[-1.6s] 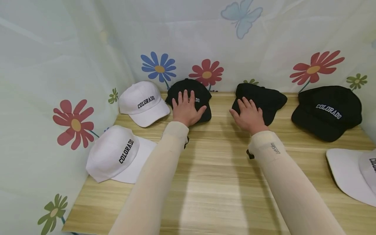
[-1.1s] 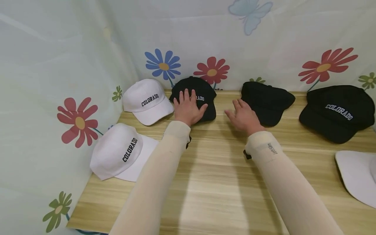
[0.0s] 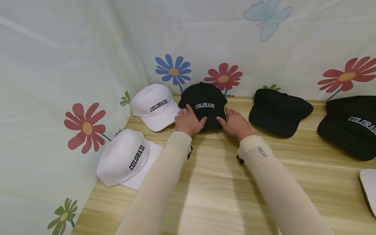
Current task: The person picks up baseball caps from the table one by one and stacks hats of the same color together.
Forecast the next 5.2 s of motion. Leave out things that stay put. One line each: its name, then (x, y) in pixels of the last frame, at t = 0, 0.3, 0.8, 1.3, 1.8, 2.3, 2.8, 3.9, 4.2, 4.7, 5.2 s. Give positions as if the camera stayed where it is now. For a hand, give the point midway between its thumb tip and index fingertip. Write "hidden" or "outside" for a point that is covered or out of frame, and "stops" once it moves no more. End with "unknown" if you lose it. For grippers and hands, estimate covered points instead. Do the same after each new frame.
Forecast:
black COLORADO baseball cap: (203, 105) (203, 104) (203, 104) (205, 108) (209, 108) (215, 122) (216, 144) (216, 163) stops
left hand: (200, 111) (199, 116) (201, 120) (202, 120) (203, 119) (204, 131) (200, 150) (202, 169) (200, 171) stops
right hand: (224, 112) (223, 111) (221, 111) (223, 112) (230, 112) (237, 127) (240, 149) (240, 167) stops

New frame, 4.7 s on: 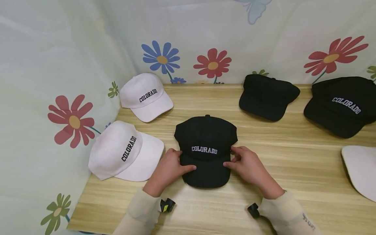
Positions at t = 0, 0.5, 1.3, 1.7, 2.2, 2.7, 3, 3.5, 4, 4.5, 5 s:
black COLORADO baseball cap: (206, 151) (206, 151) (212, 156) stops
left hand: (192, 161) (192, 161) (219, 138) (240, 113) (258, 99) (260, 94) (259, 92) (255, 97) stops
right hand: (229, 154) (230, 153) (252, 131) (264, 118) (273, 110) (278, 106) (279, 105) (283, 107) (283, 106) (285, 105) (289, 107)

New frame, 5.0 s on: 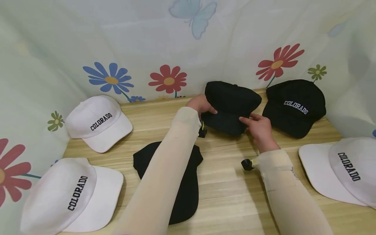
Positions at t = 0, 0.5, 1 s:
left hand: (214, 109) (211, 107) (206, 107)

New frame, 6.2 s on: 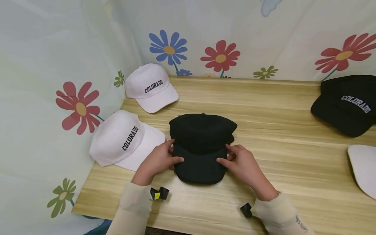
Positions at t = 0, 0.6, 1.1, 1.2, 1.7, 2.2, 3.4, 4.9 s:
left hand: (182, 147) (183, 148) (183, 146) (184, 144) (195, 144) (218, 145) (266, 139) (299, 129)
right hand: (224, 151) (225, 151) (228, 151) (230, 150) (240, 146) (248, 143) (277, 140) (329, 127)

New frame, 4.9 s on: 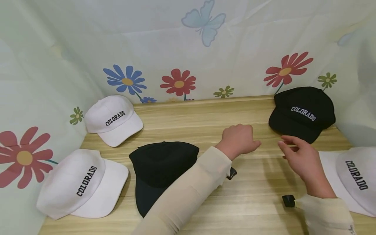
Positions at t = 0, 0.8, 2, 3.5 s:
left hand: (254, 143) (262, 127) (279, 121) (275, 120)
right hand: (280, 138) (297, 132) (312, 129) (316, 126)

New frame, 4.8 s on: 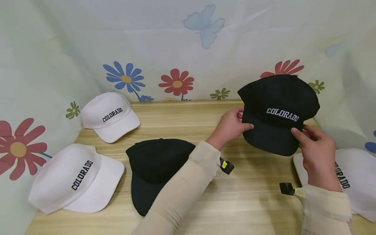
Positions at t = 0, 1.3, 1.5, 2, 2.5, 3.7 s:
black COLORADO baseball cap: hidden (232, 108) (226, 109) (212, 112) (198, 117) (170, 133)

